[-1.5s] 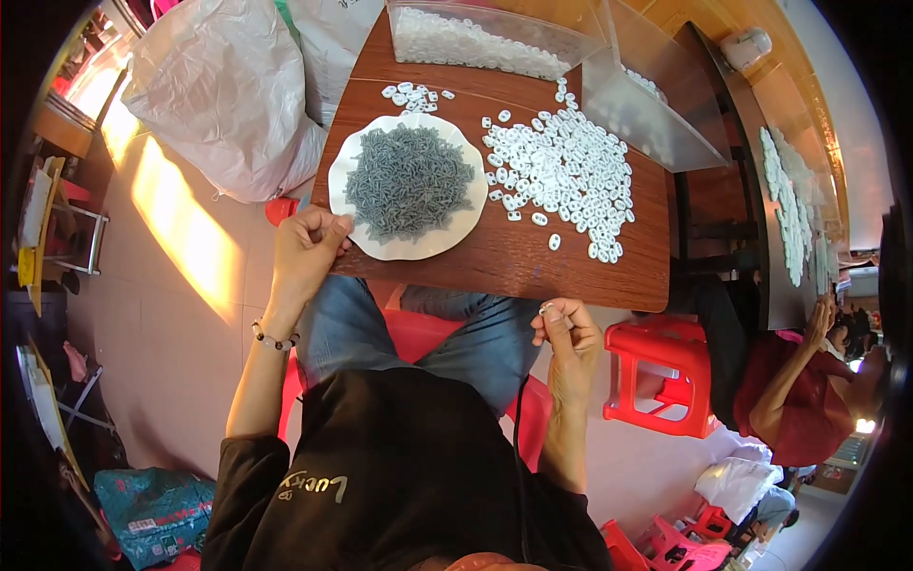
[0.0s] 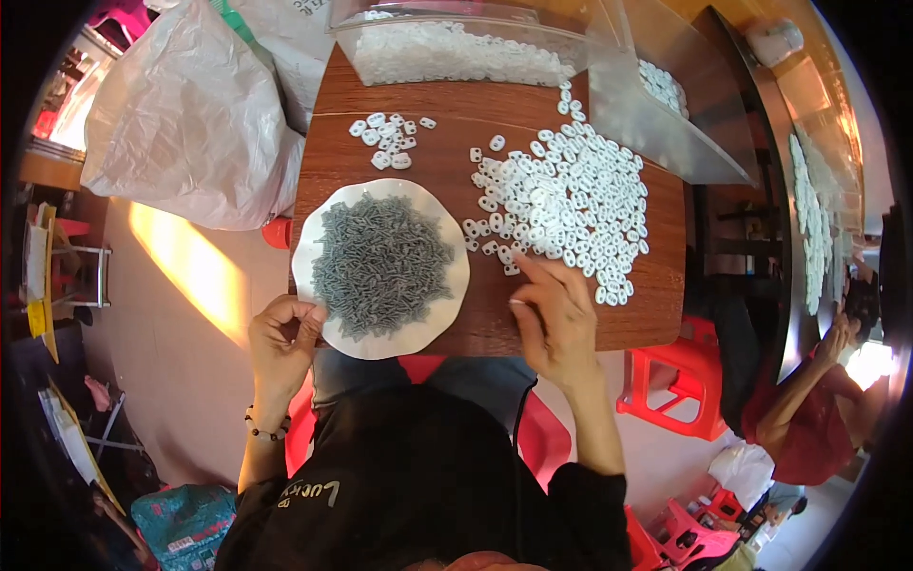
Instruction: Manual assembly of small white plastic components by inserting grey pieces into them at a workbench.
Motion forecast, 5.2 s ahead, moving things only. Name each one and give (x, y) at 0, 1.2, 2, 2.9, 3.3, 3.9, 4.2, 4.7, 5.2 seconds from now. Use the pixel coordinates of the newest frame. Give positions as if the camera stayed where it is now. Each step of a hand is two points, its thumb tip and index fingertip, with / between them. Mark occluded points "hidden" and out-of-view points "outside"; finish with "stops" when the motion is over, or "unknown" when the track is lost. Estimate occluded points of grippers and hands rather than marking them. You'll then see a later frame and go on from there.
small white plastic insert: hidden hidden (538, 291) (511, 327) (509, 325) (503, 325) (505, 323) (515, 314) (513, 315)
left hand: (321, 310)/(322, 320) (328, 294)/(326, 306) (401, 297)/(408, 303) (498, 314)/(489, 334) (496, 309)/(485, 329) (497, 315)/(486, 325) (499, 313)/(491, 322) (494, 294)/(495, 319) (499, 304)/(488, 323)
right hand: (524, 298)/(527, 296) (510, 202)/(512, 195) (537, 300)/(536, 291) (519, 329)/(515, 336) (517, 328)/(515, 335) (509, 327)/(510, 336) (512, 325)/(510, 334) (521, 316)/(516, 326) (519, 317)/(516, 327)

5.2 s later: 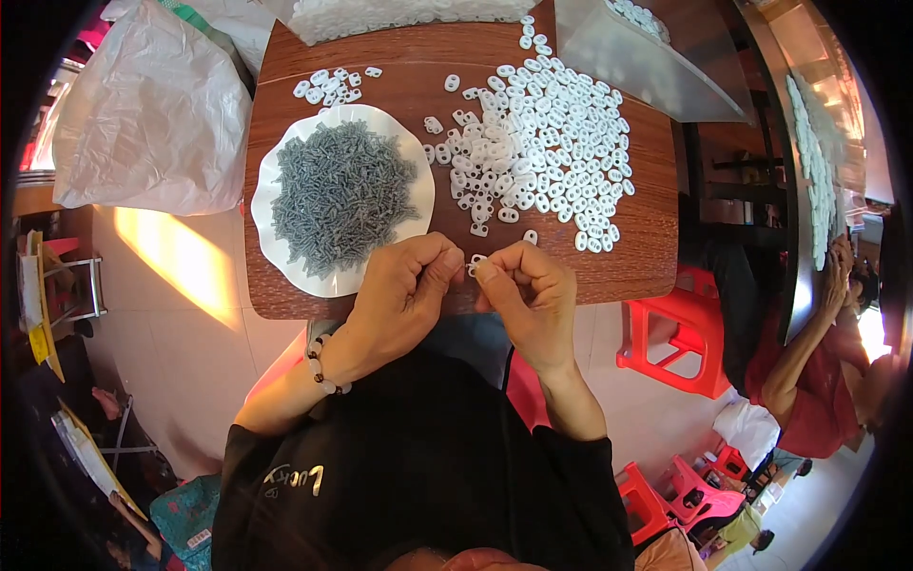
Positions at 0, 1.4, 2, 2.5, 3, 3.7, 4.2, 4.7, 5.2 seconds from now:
small white plastic insert: (476, 264) (465, 270) (474, 261) (497, 257) (482, 288) (468, 295) (497, 285) (494, 284) (485, 284)
left hand: (460, 253)/(451, 275) (454, 258)/(445, 272) (449, 243)/(447, 269) (463, 251)/(453, 282) (475, 251)/(475, 263) (461, 256)/(470, 258) (470, 275)/(472, 281) stops
right hand: (484, 266)/(482, 277) (469, 271)/(470, 282) (480, 263)/(477, 275) (504, 259)/(497, 261) (491, 291)/(497, 285) (481, 298)/(486, 298) (499, 286)/(505, 289) (501, 288)/(497, 293) (494, 288)/(491, 296)

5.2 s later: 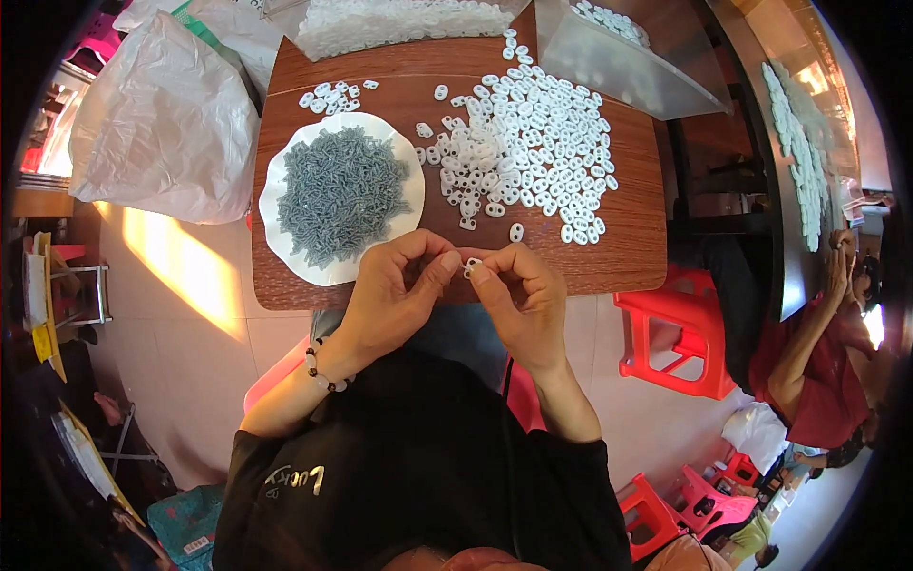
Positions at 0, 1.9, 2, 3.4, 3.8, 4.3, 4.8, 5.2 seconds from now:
small white plastic insert: (472, 267) (466, 264) (466, 264) (471, 246) (465, 251) (463, 253) (477, 245) (528, 263)
left hand: (456, 256)/(456, 265) (449, 253)/(452, 264) (448, 253)/(452, 264) (441, 232)/(458, 241) (447, 244)/(457, 245) (453, 245)/(453, 250) (439, 233)/(457, 239) (463, 239)/(467, 219)
right hand: (480, 270)/(479, 279) (471, 266)/(469, 267) (471, 266)/(469, 267) (478, 250)/(470, 254) (474, 252)/(466, 257) (469, 255)/(463, 260) (481, 254)/(475, 253) (536, 267)/(528, 268)

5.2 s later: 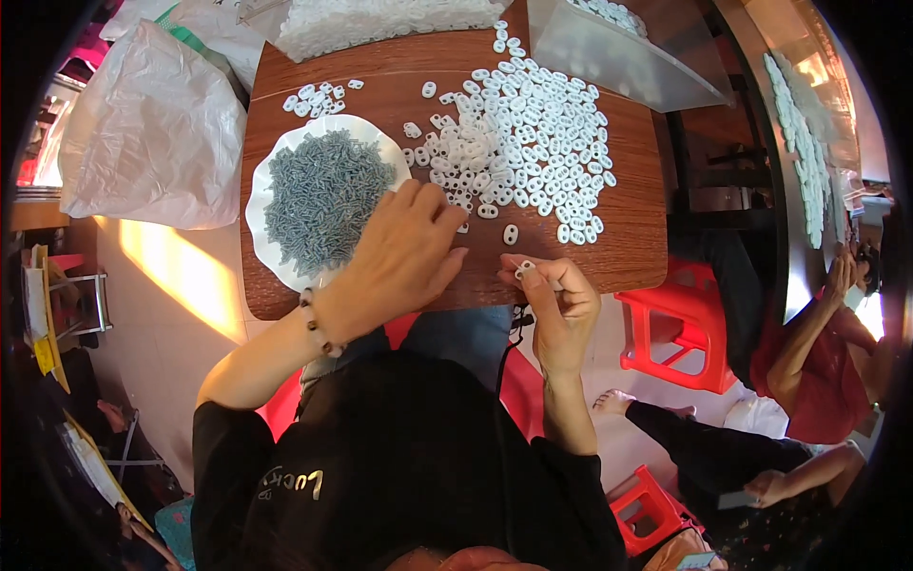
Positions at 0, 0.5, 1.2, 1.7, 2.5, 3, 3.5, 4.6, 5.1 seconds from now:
small white plastic insert: (524, 268) (522, 266) (522, 268) (500, 282) (469, 296) stops
white oval two-hole plastic shell: hidden hidden (457, 240) (442, 263) (443, 286) (442, 285) (440, 287) (446, 293) (455, 294)
left hand: (456, 244)/(459, 224) (491, 228)/(487, 211) (444, 230)/(470, 222) (437, 260)/(456, 236) (427, 277)/(449, 268) (432, 279)/(451, 267) (432, 280)/(451, 270) (431, 280)/(450, 295) (448, 297)/(459, 306)
right hand: (531, 272)/(523, 274) (529, 270)/(521, 272) (528, 271)/(522, 273) (504, 288)/(501, 287) (474, 298)/(477, 306) (469, 299)/(475, 305) (469, 298)/(478, 306) (459, 304)/(464, 309) (461, 306)/(466, 296)

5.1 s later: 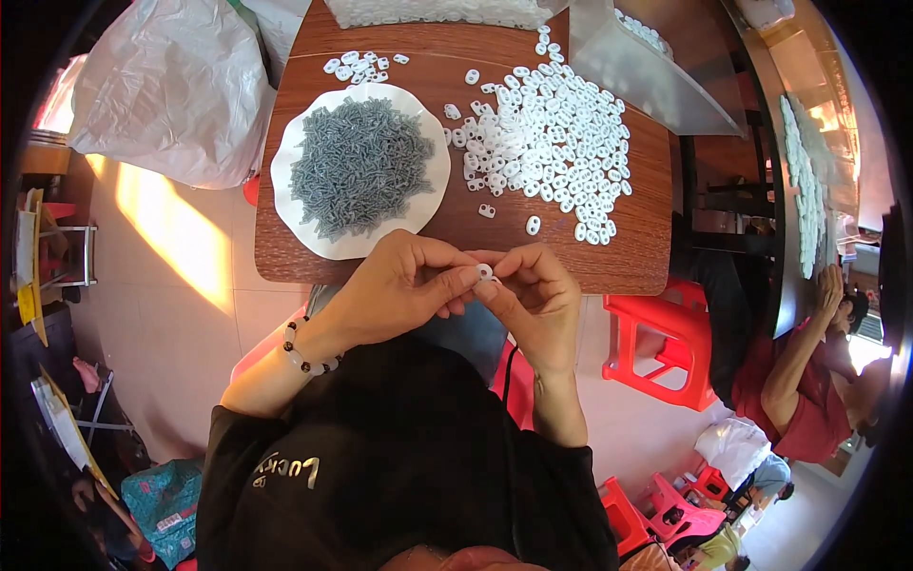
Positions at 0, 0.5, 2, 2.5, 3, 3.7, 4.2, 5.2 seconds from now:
small white plastic insert: (491, 277) (496, 300) (559, 279) (564, 289) (547, 302) (532, 260) (536, 261) (527, 268)
white oval two-hole plastic shell: (484, 271) (492, 288) (559, 267) (563, 279) (546, 295) (531, 257) (536, 258) (527, 266)
left hand: (479, 273)/(484, 284) (491, 283)/(481, 305) (553, 267)/(545, 294) (560, 285)/(556, 306) (537, 299)/(533, 320) (513, 251)/(525, 276) (521, 248)/(532, 275) (515, 263)/(521, 290)
right hand: (486, 285)/(493, 275) (499, 330)/(468, 259) (569, 301)/(546, 242) (571, 312)/(542, 248) (559, 322)/(515, 268) (565, 266)/(515, 228) (565, 262)/(518, 227) (558, 287)/(522, 235)

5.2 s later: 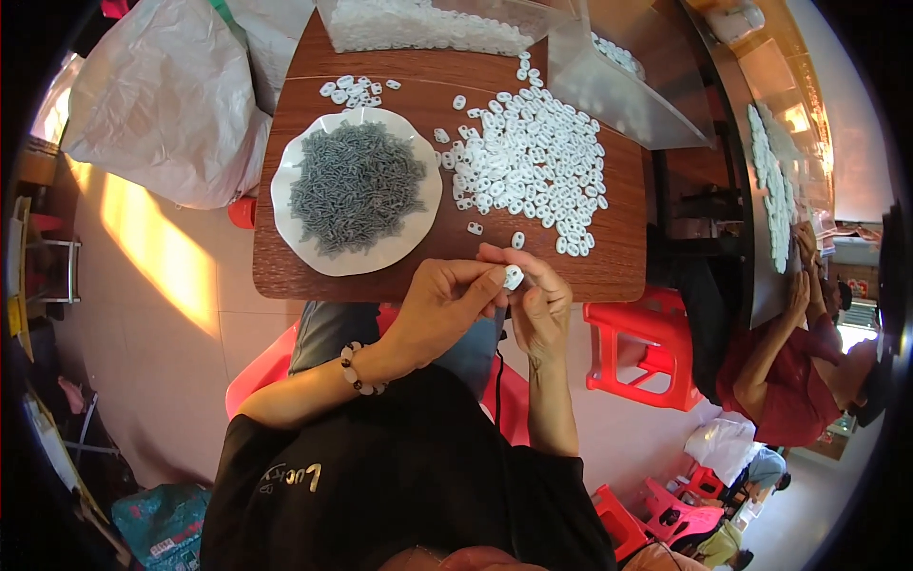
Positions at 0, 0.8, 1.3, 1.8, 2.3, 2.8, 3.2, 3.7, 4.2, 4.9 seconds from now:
white scalloped plate of grey springs: (357, 190) (354, 188) (344, 164) stops
small white plastic insert: (512, 278) (502, 258) (516, 252) (518, 239) (491, 242) (512, 259) (514, 263) (503, 262) (498, 264) (492, 256)
white oval two-hole plastic shell: (512, 277) (500, 256) (516, 251) (518, 238) (491, 240) (513, 257) (515, 261) (503, 261) (498, 263) (492, 254)
left hand: (501, 274)/(508, 299) (430, 256)/(454, 271) (387, 241)/(409, 249) (384, 256)/(401, 260) (442, 255)/(453, 247) (498, 252)/(502, 245) (502, 256)/(506, 253) (493, 259)/(498, 256) (489, 265)/(492, 259) (481, 257)/(483, 252)
right hand: (542, 293)/(506, 249) (500, 261)/(498, 249) (516, 255)/(514, 242) (528, 237)/(516, 222) (503, 247)/(491, 224) (521, 265)/(517, 240) (523, 267)/(520, 244) (513, 264)/(507, 245) (511, 264)/(501, 245) (500, 259)/(495, 235)

